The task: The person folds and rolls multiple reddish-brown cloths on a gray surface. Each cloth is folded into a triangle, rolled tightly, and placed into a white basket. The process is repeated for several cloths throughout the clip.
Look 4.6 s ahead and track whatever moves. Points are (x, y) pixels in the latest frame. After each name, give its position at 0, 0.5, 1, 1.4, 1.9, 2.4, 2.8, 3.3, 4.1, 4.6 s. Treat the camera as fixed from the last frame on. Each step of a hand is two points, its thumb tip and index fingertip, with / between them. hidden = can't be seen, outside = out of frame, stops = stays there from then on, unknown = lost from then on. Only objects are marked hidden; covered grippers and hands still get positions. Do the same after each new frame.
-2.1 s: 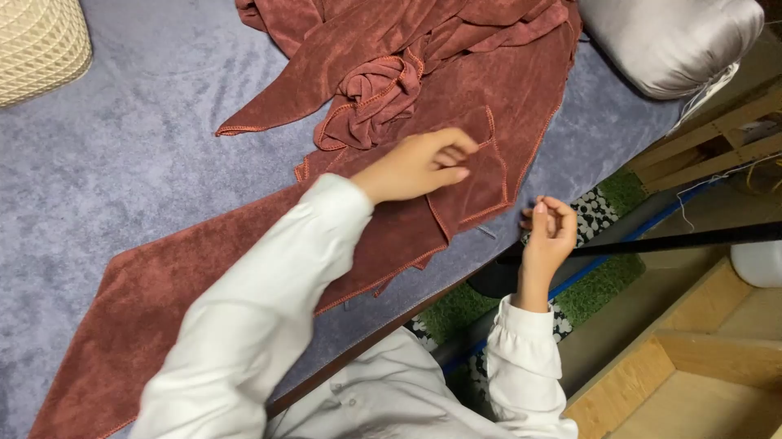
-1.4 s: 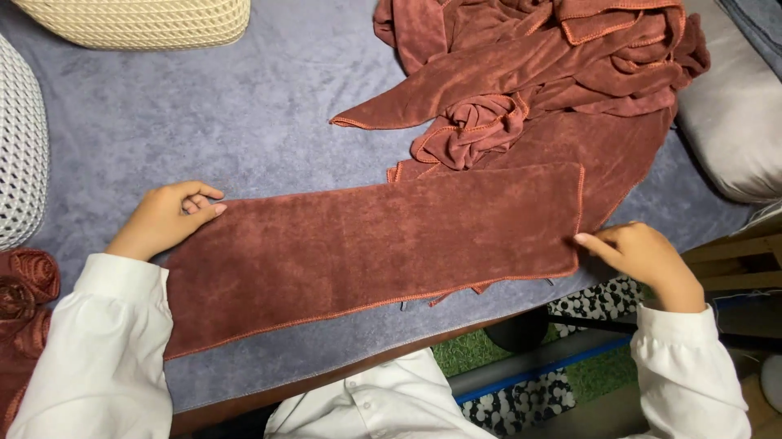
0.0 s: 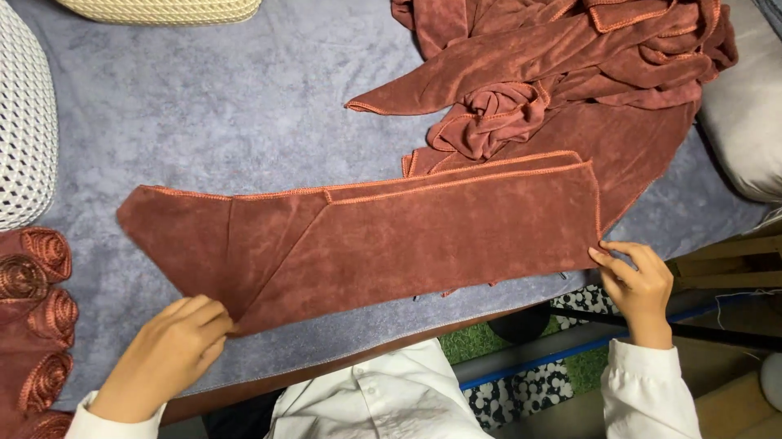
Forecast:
reddish-brown cloth with orange stitching: (379, 244) (374, 244) (377, 247) (368, 245) (369, 241) (367, 234) (385, 228) (384, 226) (354, 238) (346, 238)
left hand: (220, 333)/(223, 335) (182, 206)/(174, 200) (160, 204)/(107, 203) (321, 217)/(310, 215) (336, 219)/(325, 213) (328, 188)/(318, 188) (383, 220)/(374, 180) (390, 243)/(379, 193) (326, 314)/(316, 259) (203, 329)/(234, 304)
right hand: (603, 249)/(591, 251) (594, 241)/(601, 221) (581, 246)/(588, 247) (593, 205)/(603, 188) (599, 166)/(604, 161) (589, 150)/(591, 152) (528, 174)/(545, 138) (487, 212)/(490, 169) (422, 296)/(420, 245) (552, 264)/(557, 233)

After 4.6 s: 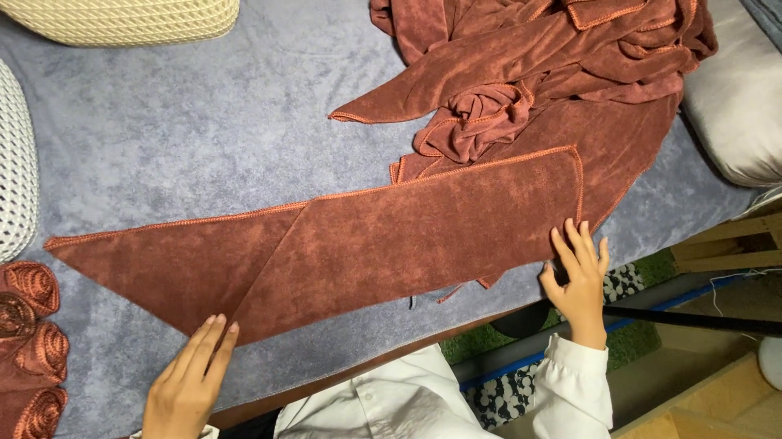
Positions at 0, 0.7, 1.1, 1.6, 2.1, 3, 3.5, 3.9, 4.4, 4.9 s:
reddish-brown cloth with orange stitching: (342, 250) (376, 296) (363, 288) (371, 309) (376, 262) (360, 259) (402, 263) (417, 256) (449, 248) (454, 249)
left hand: (203, 351)/(233, 323) (142, 351)/(132, 334) (161, 361)/(164, 350) (130, 389)/(135, 381) (192, 262)/(197, 256) (132, 381)/(87, 351) (488, 175)/(472, 178) (493, 186)/(490, 178) (545, 169)/(546, 155) (551, 169)/(563, 163)
right hand: (550, 262)/(552, 231) (602, 238)/(610, 240) (532, 274)/(545, 242) (586, 269)/(583, 262) (582, 172)/(587, 169) (583, 243)/(580, 244) (492, 261)/(492, 248) (496, 269)/(500, 261) (575, 263)/(579, 250) (563, 264)/(566, 249)

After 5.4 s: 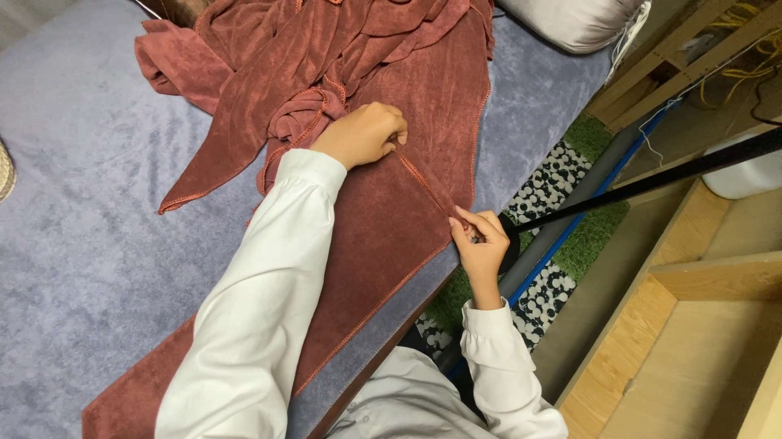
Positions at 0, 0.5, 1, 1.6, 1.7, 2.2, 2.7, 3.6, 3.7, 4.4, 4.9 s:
reddish-brown cloth with orange stitching: (348, 274) (334, 285) (332, 283) (330, 290) (322, 297) (324, 300) (307, 317) (292, 336) (292, 337) (271, 356) (269, 372)
left hand: (392, 149)/(395, 142) (393, 149)/(390, 157) (387, 155)/(384, 161) (377, 161)/(374, 168) (371, 165)/(367, 173) (372, 174)/(370, 178) (360, 188)/(358, 191) (347, 209)/(355, 206) (343, 211)/(354, 210) (320, 258)/(340, 239) (314, 269)/(335, 251)
right hand: (452, 218)/(459, 207) (452, 234)/(443, 223) (443, 227)/(455, 209) (439, 238)/(438, 229) (437, 241)/(429, 236) (425, 244)/(432, 229) (421, 254)/(420, 243) (397, 269)/(407, 255) (398, 272)/(406, 259) (378, 317)/(371, 297) (414, 318)/(394, 277)

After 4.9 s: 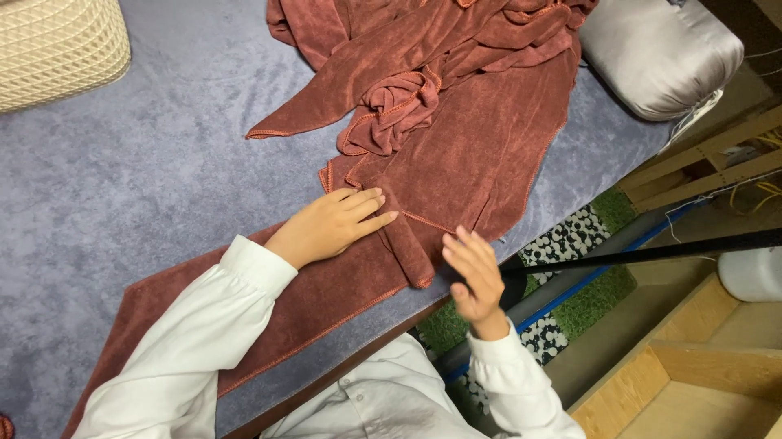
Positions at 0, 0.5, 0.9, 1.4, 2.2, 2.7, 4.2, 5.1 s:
reddish-brown cloth with orange stitching: (299, 305) (239, 293) (229, 317) (221, 325) (212, 324) (210, 330) (181, 350) (163, 366)
left hand: (366, 227)/(390, 216) (380, 271)/(394, 239) (429, 358)/(444, 338) (385, 294)/(383, 300) (353, 324)/(341, 313) (329, 329)/(324, 320) (290, 351)/(275, 338) (242, 368)/(197, 364)
right hand: (453, 290)/(441, 252) (391, 239)/(366, 199) (365, 255)/(336, 212) (330, 275)/(303, 226) (319, 278)/(283, 240) (269, 305)/(230, 254) (213, 357)/(155, 319) (166, 366)/(111, 338)

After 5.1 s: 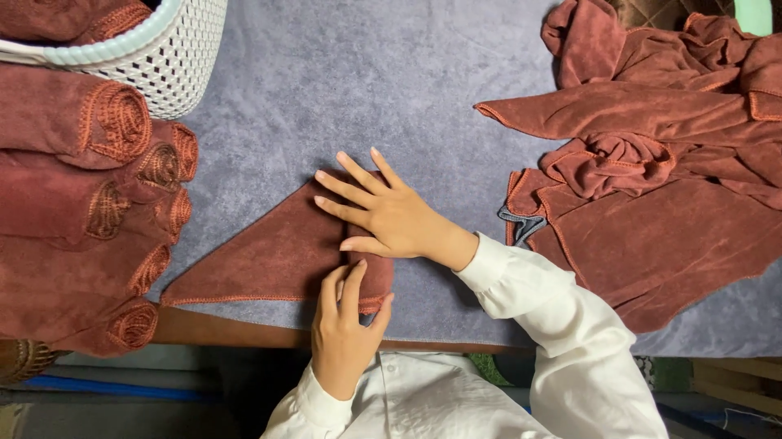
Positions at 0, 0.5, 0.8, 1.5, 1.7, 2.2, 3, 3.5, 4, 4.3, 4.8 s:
reddish-brown cloth with orange stitching: (336, 248) (413, 251) (472, 270) (442, 261) (435, 255) (400, 236) (397, 236) (395, 227) (405, 228) (404, 226) (394, 232)
left hand: (384, 291)/(362, 264) (442, 299)/(431, 276) (491, 326)/(487, 301) (330, 276)/(316, 263) (311, 272)/(302, 273) (334, 264)/(326, 271) (361, 285)/(367, 292) (385, 280)/(392, 286) (409, 280)/(404, 297) (398, 282)/(399, 293) (396, 293)/(397, 293)
right hand: (341, 249)/(314, 198) (442, 240)/(415, 233) (503, 270)/(479, 258) (423, 281)/(408, 216) (393, 268)/(379, 202) (320, 234)/(293, 171) (409, 264)/(356, 209) (418, 290)/(421, 270) (411, 292)/(415, 269) (414, 287)/(414, 267) (401, 291)/(427, 258)

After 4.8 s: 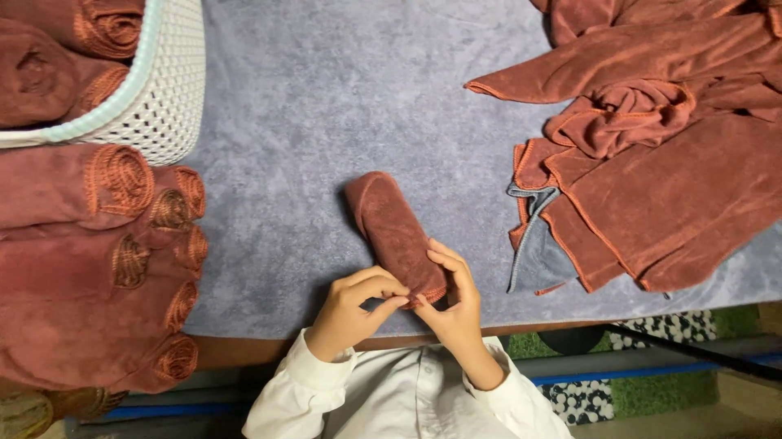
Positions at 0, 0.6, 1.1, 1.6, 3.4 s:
left hand: (405, 294)/(405, 295) (403, 298)/(401, 299) (400, 286)/(405, 288) (399, 273)/(410, 287) (283, 189)/(258, 196)
right hand: (412, 290)/(431, 254) (414, 288)/(428, 254) (418, 287)/(428, 253) (416, 285)/(428, 256) (515, 293)/(508, 279)

